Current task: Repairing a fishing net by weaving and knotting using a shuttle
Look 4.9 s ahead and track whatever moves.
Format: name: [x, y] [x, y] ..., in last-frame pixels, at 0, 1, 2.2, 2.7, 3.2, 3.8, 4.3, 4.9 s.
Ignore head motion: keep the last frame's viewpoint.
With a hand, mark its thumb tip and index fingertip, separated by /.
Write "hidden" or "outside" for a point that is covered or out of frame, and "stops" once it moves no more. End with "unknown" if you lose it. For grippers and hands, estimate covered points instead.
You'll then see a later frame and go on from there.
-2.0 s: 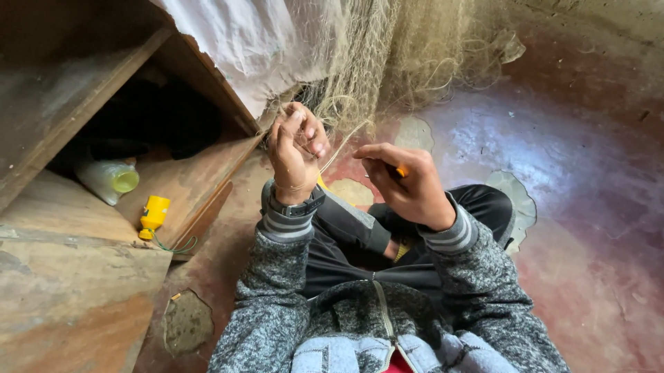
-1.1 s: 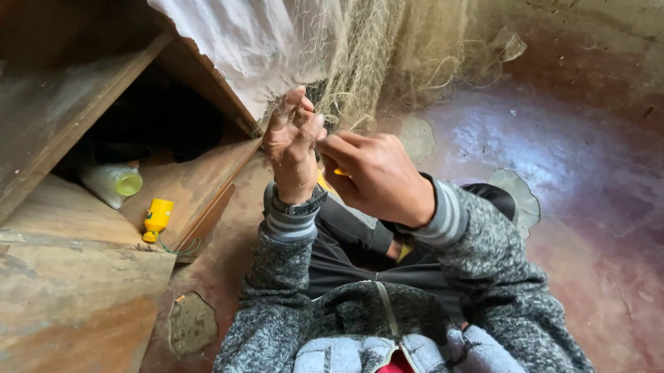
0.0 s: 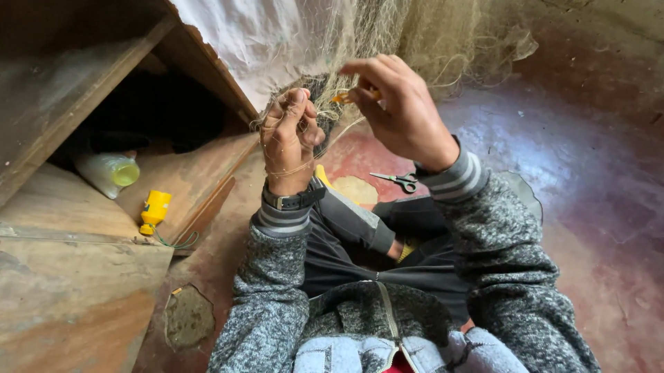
orange netting shuttle: [353, 96] [329, 96] [435, 90] [508, 104] [468, 217] [444, 130] [380, 96] [395, 117]
beige fishing net: [379, 41] [388, 32] [399, 38] [395, 41] [399, 42] [400, 46] [395, 39] [392, 44]
left hand: [300, 95]/[307, 95] [317, 98]/[317, 107] [323, 100]/[328, 96] [317, 101]/[321, 98] [315, 100]/[319, 92] [320, 99]/[326, 85] [319, 105]/[321, 89] [318, 107]/[319, 89]
right hand: [351, 88]/[344, 72] [350, 97]/[348, 84] [414, 88]/[408, 79] [490, 101]/[470, 128] [450, 224]/[433, 238] [415, 133]/[408, 138] [352, 90]/[352, 74] [355, 109]/[352, 109]

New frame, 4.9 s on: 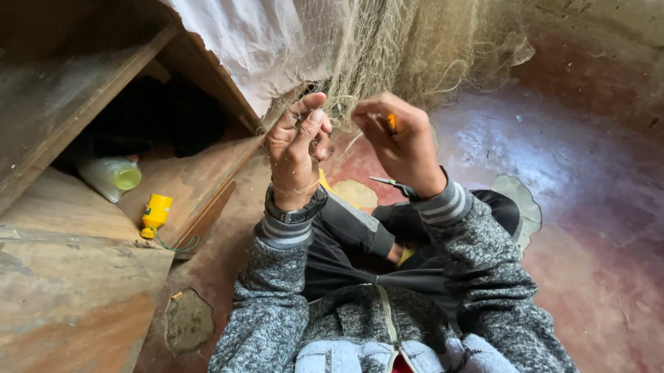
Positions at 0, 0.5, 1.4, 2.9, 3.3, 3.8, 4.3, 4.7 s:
orange netting shuttle: [392, 122] [377, 138] [403, 117] [285, 132] [304, 124] [291, 133] [284, 129] [293, 122]
beige fishing net: [389, 52] [392, 55] [387, 51] [329, 80] [363, 72] [349, 81] [357, 100] [375, 90]
left hand: [317, 113]/[318, 96] [319, 113]/[320, 98] [303, 115]/[310, 114] [276, 119]/[300, 123] [296, 110]/[312, 114] [287, 122]/[305, 125] [277, 114]/[293, 119] [286, 108]/[304, 115]
right hand: [353, 115]/[350, 114] [347, 135]/[342, 131] [393, 100]/[391, 108] [322, 67]/[307, 63] outside [392, 221]/[376, 242] [428, 201]/[428, 213] [445, 297]/[459, 306]

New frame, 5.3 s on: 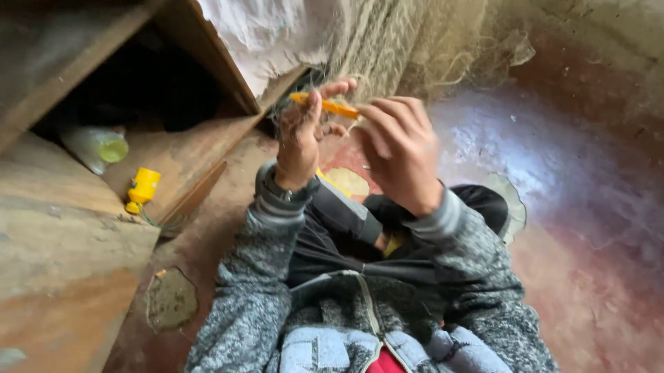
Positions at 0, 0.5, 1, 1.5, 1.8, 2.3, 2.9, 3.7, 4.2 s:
orange netting shuttle: [327, 106] [560, 60] [369, 49] [394, 74] [423, 86] [423, 87] [411, 93] [485, 74] [427, 28]
beige fishing net: [399, 47] [371, 8] outside [404, 4] [406, 12] [406, 6] [406, 6] outside outside
left hand: [315, 88]/[348, 83] [222, 106]/[302, 83] [226, 97]/[311, 81] [237, 80]/[309, 64] [273, 77]/[332, 66] [324, 78]/[335, 82] [316, 76]/[325, 86] [318, 86]/[342, 88] [302, 86]/[334, 87]
right hand: [365, 126]/[360, 114] [514, 86]/[519, 78] [373, 61]/[368, 62] [396, 79]/[388, 80] [419, 87]/[410, 93] [418, 88]/[410, 95] [411, 94]/[402, 98] [480, 79]/[481, 73] [458, 11]/[437, 9]

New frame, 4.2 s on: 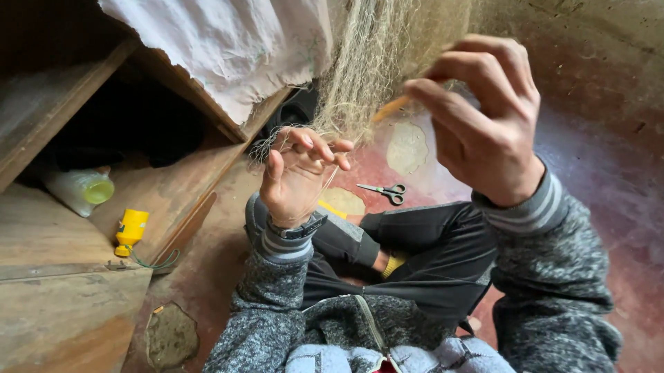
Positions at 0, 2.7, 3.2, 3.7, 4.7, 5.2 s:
orange netting shuttle: [399, 103] hidden hidden [497, 150] [316, 126] [315, 126]
beige fishing net: [376, 57] [360, 66] [367, 66] [370, 69] [321, 41] [315, 38]
left hand: [275, 154]/[309, 150] [234, 185]/[290, 163] [240, 185]/[298, 172] [244, 188]/[299, 175] [238, 200]/[290, 176] [232, 203]/[285, 176]

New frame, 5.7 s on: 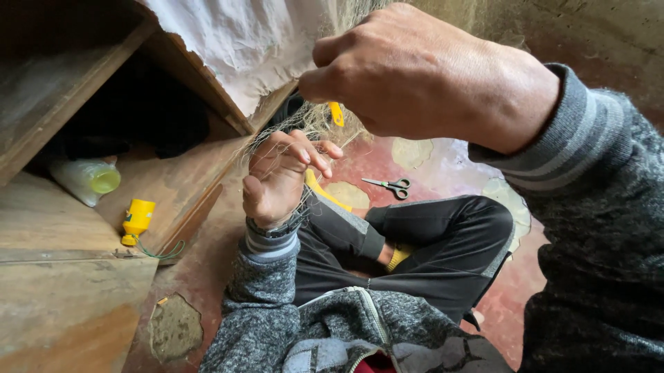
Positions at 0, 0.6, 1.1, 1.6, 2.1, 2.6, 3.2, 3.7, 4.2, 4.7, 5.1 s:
orange netting shuttle: [336, 111] [335, 127] [342, 124] [344, 110] [344, 101] [324, 78] [321, 73] [336, 82] [479, 169] [595, 249] [621, 255]
beige fishing net: [353, 12] [376, 4] [366, 130] [380, 115] [385, 106] [401, 45] [408, 50] [410, 45] [404, 49] [394, 45] [393, 40]
left hand: [248, 183]/[305, 163] [231, 158]/[293, 154] [256, 178]/[315, 163] [281, 172]/[328, 148] [335, 116]/[325, 94] [332, 98]/[316, 86] [332, 86]/[320, 81] [345, 94]/[334, 89] [302, 108]/[299, 105] [262, 121]/[293, 121] [282, 116]/[280, 111]
right hand: [358, 88]/[338, 94] [319, 89]/[333, 92] [319, 85]/[348, 85] [323, 63]/[349, 66] [326, 60]/[345, 58] [382, 90]/[391, 99] [368, 113]/[365, 118] [371, 112]/[372, 107] [502, 184]/[499, 190] [604, 258]/[599, 260] [642, 263]/[633, 266]

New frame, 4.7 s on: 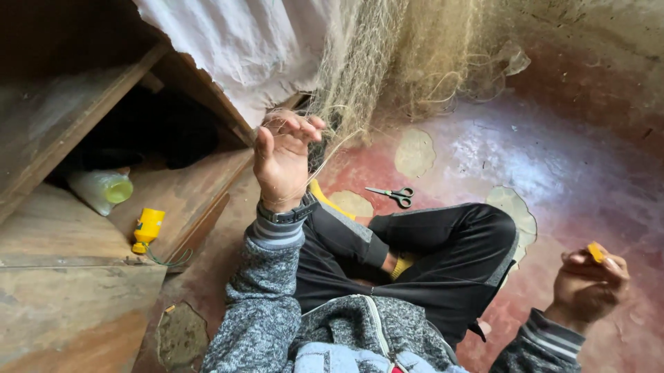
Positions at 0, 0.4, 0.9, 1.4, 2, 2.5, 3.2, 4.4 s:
orange netting shuttle: [599, 254] [625, 260] [502, 189] [380, 119] [402, 160] hidden hidden hidden
beige fishing net: [386, 57] [386, 53] [394, 50] [385, 45] [405, 46] [405, 51] [391, 55] [397, 68]
left hand: [263, 130]/[293, 129] [282, 125]/[280, 121] [243, 194]/[301, 131] [218, 191]/[301, 126] [227, 168]/[298, 170] [245, 153]/[301, 150] [309, 134]/[325, 128] [329, 159]/[340, 165]
right hand: [608, 263]/[603, 265] [647, 268]/[638, 272] [521, 147]/[508, 137] [356, 108]/[354, 112] [392, 114]/[389, 121] [390, 119]/[391, 125] [391, 126]/[393, 132] [423, 133]/[435, 119]

